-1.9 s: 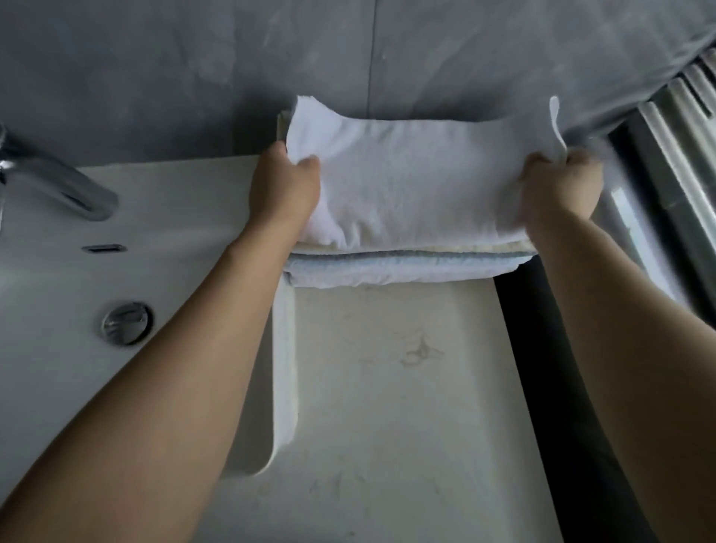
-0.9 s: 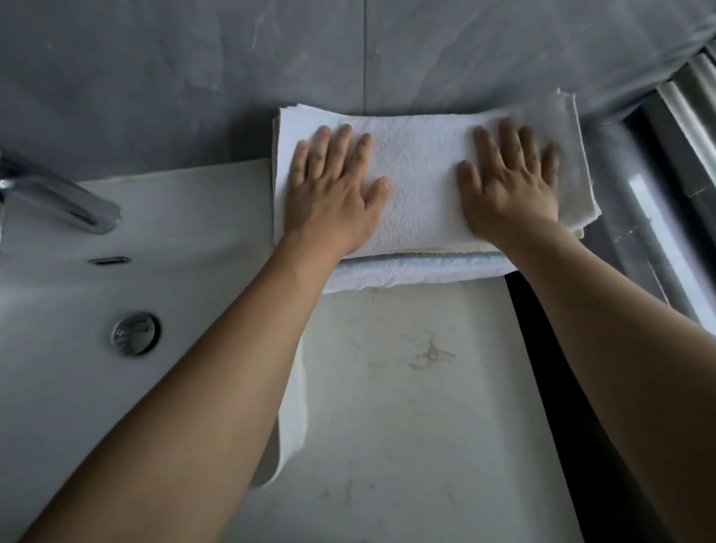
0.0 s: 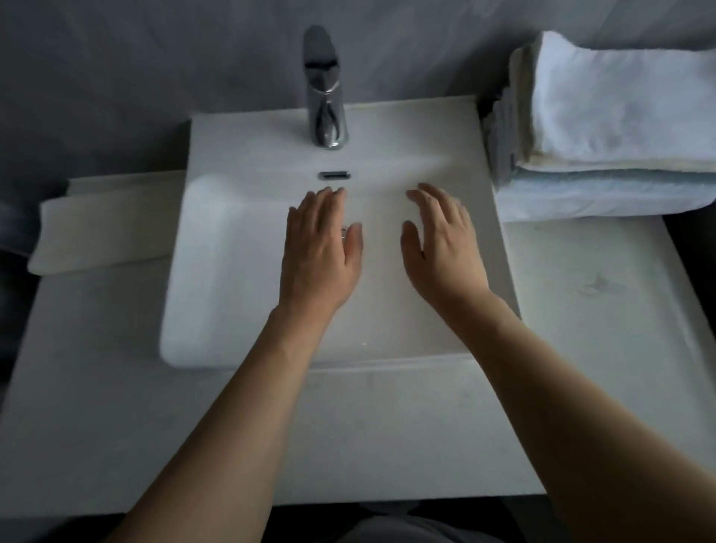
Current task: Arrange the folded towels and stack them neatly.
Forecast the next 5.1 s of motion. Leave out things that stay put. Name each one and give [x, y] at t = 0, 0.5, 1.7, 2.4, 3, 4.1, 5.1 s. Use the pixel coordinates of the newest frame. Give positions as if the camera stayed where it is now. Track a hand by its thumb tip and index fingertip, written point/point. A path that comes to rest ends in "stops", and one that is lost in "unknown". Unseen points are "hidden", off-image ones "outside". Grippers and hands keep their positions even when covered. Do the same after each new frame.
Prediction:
folded cream towel: [110, 226] [110, 226] [124, 224] [124, 240] [302, 286] [567, 241] outside
left hand: [351, 224]/[337, 195] [128, 257]/[117, 231] [58, 208]/[61, 211] [56, 193]/[104, 203] [239, 240]/[238, 236] [531, 159]/[513, 168] [684, 15]/[664, 45]
right hand: [411, 227]/[413, 196] [191, 251]/[188, 222] [164, 209]/[189, 205] [144, 221]/[177, 233] [338, 266]/[359, 269] [630, 219]/[629, 218] outside

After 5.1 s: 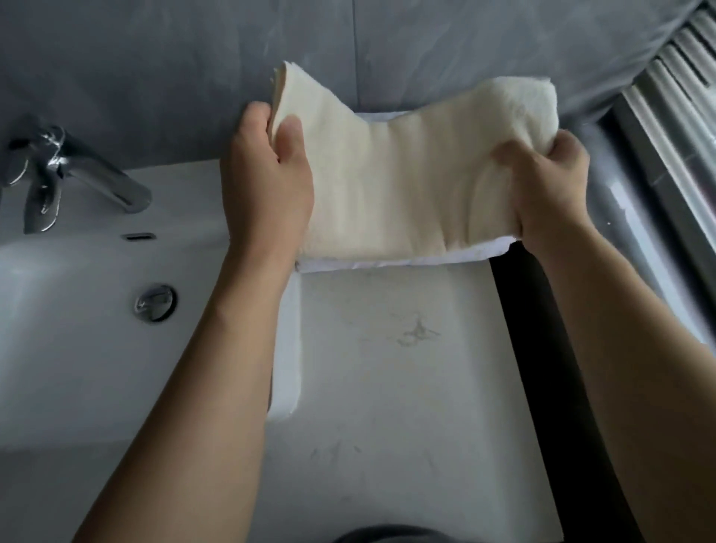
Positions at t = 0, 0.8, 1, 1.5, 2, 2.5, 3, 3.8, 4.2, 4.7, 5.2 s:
folded white towel: [447, 257] [447, 257] [447, 257] [447, 257] [447, 257] [449, 209] [429, 214] [414, 216] stops
folded cream towel: [405, 181] [431, 153] [427, 158] [424, 156] [424, 156] [407, 146] [410, 154] [410, 152] [404, 154] stops
left hand: [285, 115]/[280, 141] [302, 117]/[298, 118] [300, 120]/[293, 122] [399, 129]/[390, 92] [373, 144]/[348, 113] [428, 185]/[399, 157] [385, 181]/[321, 179] [315, 170]/[325, 202] [264, 185]/[290, 212] [308, 171]/[315, 197] [292, 170]/[309, 216]
right hand: [499, 150]/[509, 144] [514, 124]/[522, 126] [527, 142]/[555, 117] [460, 152]/[475, 113] [477, 136]/[492, 105] [497, 143]/[492, 151] [530, 155]/[522, 223] [521, 144]/[499, 177] [516, 151]/[501, 159] [497, 146]/[500, 162] [503, 155]/[525, 154]

